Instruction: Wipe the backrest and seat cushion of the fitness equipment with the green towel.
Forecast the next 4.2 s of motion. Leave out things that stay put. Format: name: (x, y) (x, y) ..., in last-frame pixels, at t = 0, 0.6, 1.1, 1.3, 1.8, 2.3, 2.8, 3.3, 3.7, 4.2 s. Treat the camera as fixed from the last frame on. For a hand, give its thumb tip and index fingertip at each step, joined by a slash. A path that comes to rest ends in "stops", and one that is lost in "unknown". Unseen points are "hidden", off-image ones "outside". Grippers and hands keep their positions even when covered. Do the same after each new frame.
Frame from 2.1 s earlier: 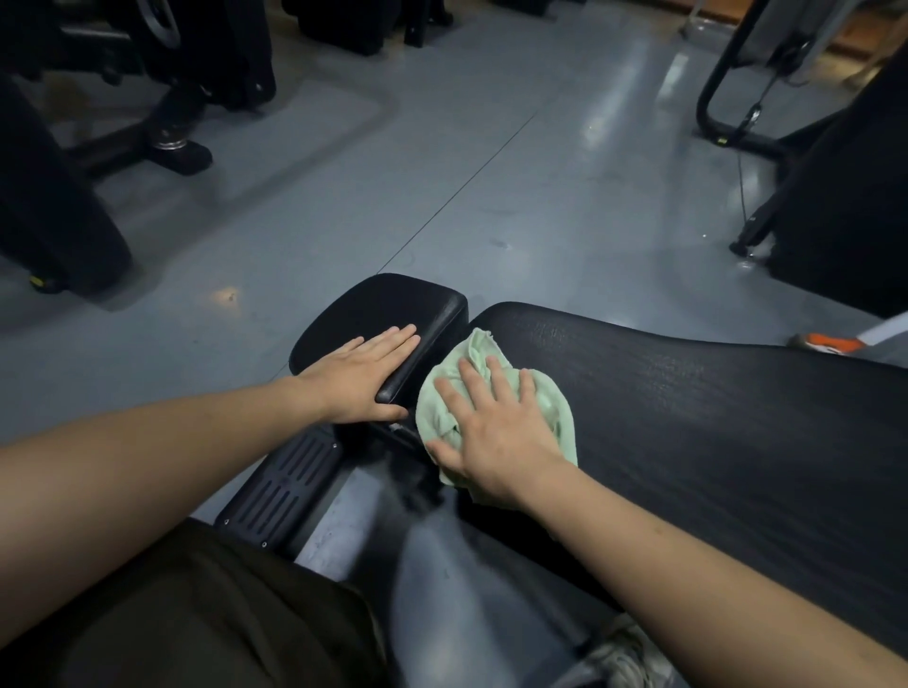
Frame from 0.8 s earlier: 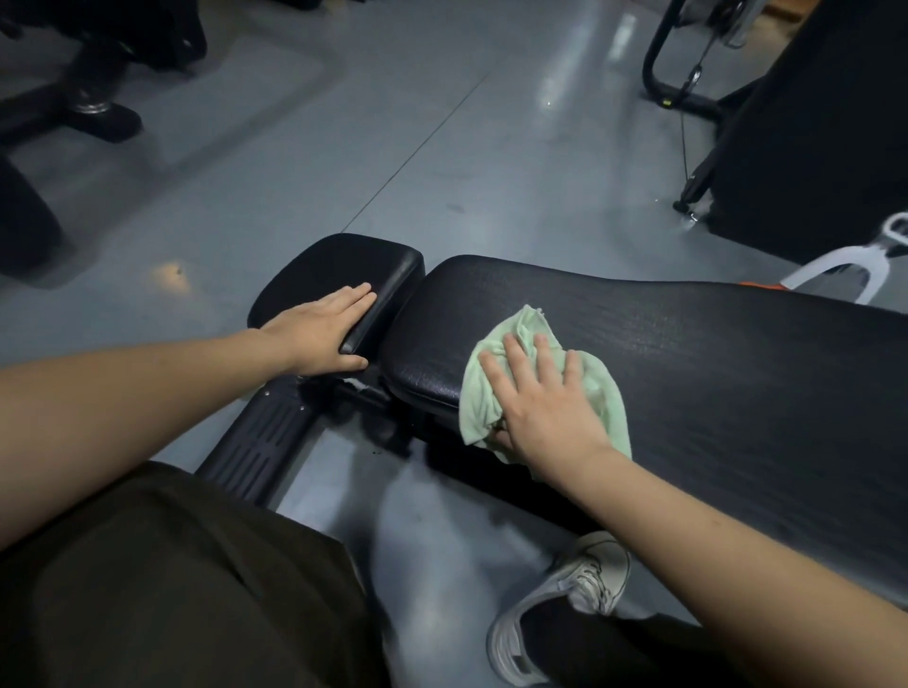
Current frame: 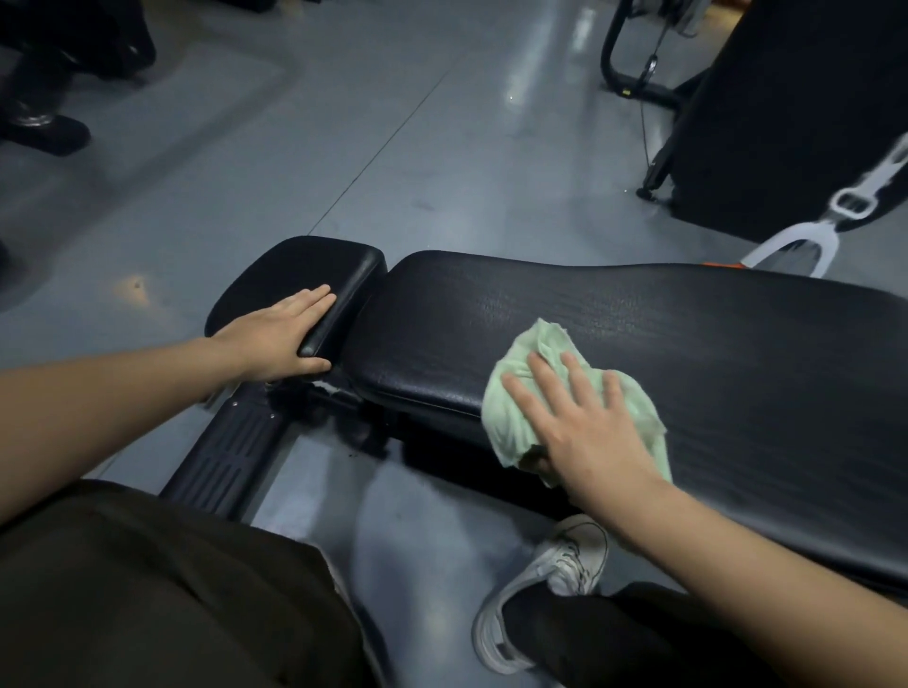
light green towel: (570, 406) (470, 372) (381, 357) (389, 323) (436, 286) (567, 294) (517, 290) (425, 290) (342, 308) (319, 310)
left hand: (331, 364)/(332, 288) (329, 364)/(329, 287) (329, 359)/(326, 286) (331, 364)/(326, 283) (340, 332)/(338, 273) (342, 334)/(340, 270) (343, 333)/(341, 269) (345, 335)/(338, 269) (322, 340)/(302, 272) (306, 342)/(277, 246)
right hand: (550, 471)/(521, 376) (446, 406)/(409, 347) (335, 358)/(336, 344) (341, 315)/(356, 316) (396, 260)/(418, 255) (526, 266)/(551, 272) (475, 260)/(503, 262) (390, 266)/(392, 242) (293, 279)/(284, 255) (292, 302)/(286, 248)

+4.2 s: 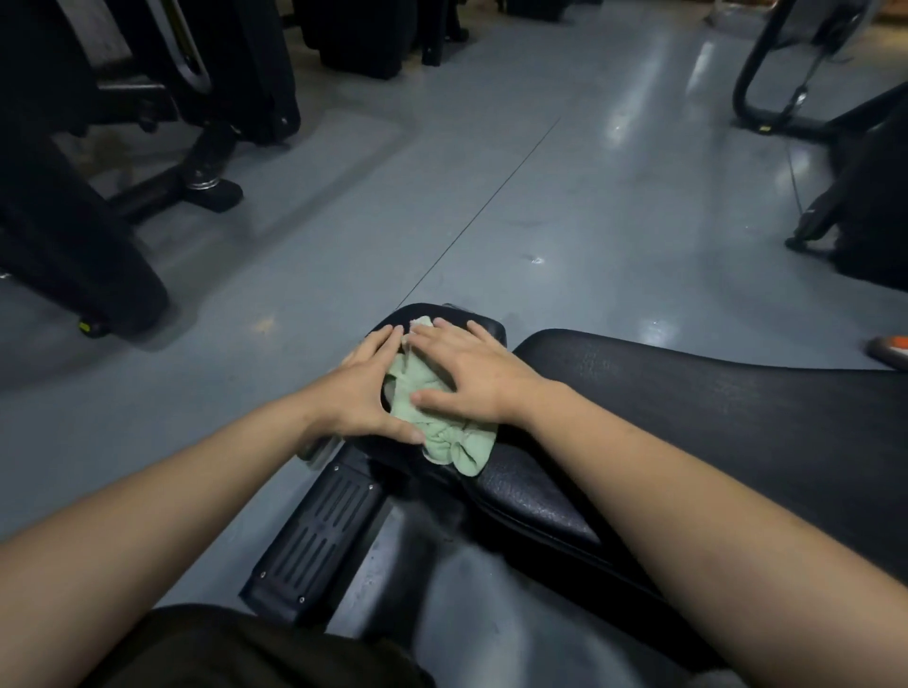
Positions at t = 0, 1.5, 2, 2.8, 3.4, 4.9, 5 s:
light green towel: (440, 400) (456, 376) (455, 364) (412, 364) (392, 355) (445, 385) (442, 394)
left hand: (425, 441)/(400, 325) (473, 386)/(488, 348) (473, 365)/(477, 332) (427, 360)/(424, 332) (401, 343)/(397, 323) (465, 411)/(490, 351) (461, 421)/(487, 360)
right hand: (414, 392)/(411, 328) (520, 371)/(523, 332) (527, 367)/(523, 334) stops

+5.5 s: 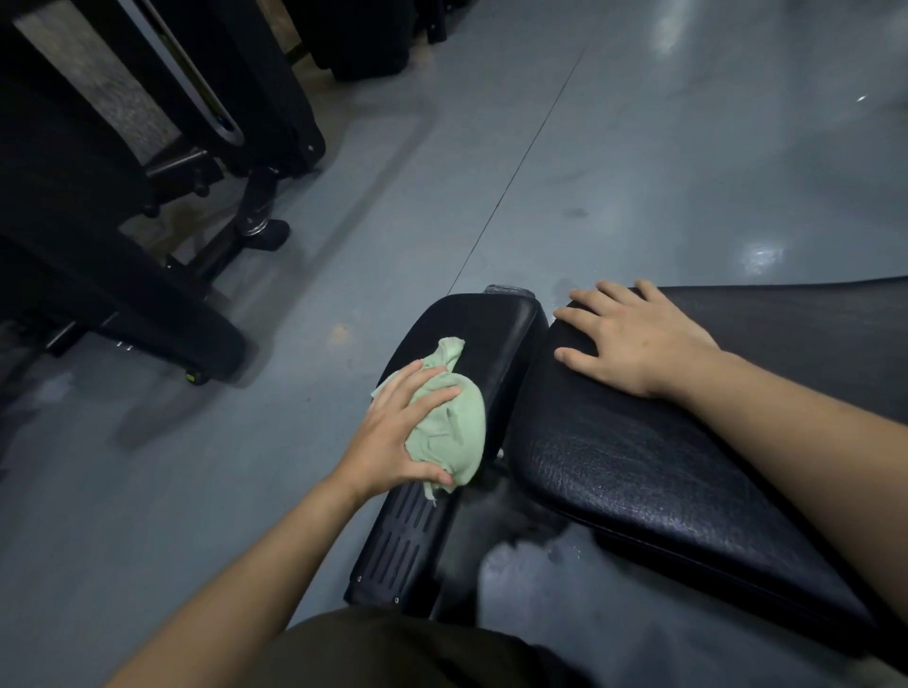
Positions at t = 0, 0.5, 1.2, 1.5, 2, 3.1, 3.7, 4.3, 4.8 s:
light green towel: (440, 417) (395, 428) (417, 354) (448, 324) (482, 327) (481, 377) (489, 346) (462, 363) (462, 366)
left hand: (458, 479)/(457, 387) (415, 435)/(383, 378) (454, 337)/(433, 312) (487, 310)/(475, 304) (525, 318)/(520, 302) (507, 416)/(490, 402) (527, 369)/(540, 331) (498, 377)/(510, 329) (440, 419)/(447, 316)
right hand: (559, 345)/(556, 304) (560, 347)/(557, 305) (559, 345)/(557, 306) (559, 345)/(557, 306) (560, 344)/(558, 306) (557, 346)/(558, 304) (556, 347)/(557, 305) (557, 347)/(560, 305) (517, 361)/(516, 295)

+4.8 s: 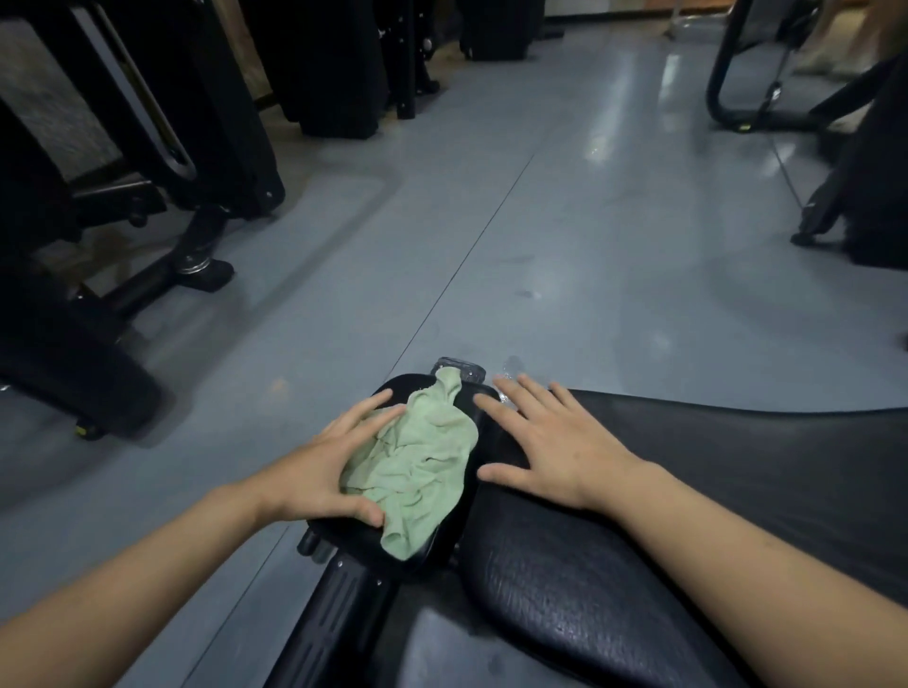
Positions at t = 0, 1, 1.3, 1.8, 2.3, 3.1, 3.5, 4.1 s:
light green towel: (417, 462) (402, 491) (470, 468) outside hidden hidden hidden hidden
left hand: (389, 523)/(405, 406) (391, 510)/(400, 468) (454, 486)/(466, 448) outside unknown
right hand: (479, 466)/(478, 390) (409, 504)/(410, 463) (487, 486)/(480, 449) outside unknown

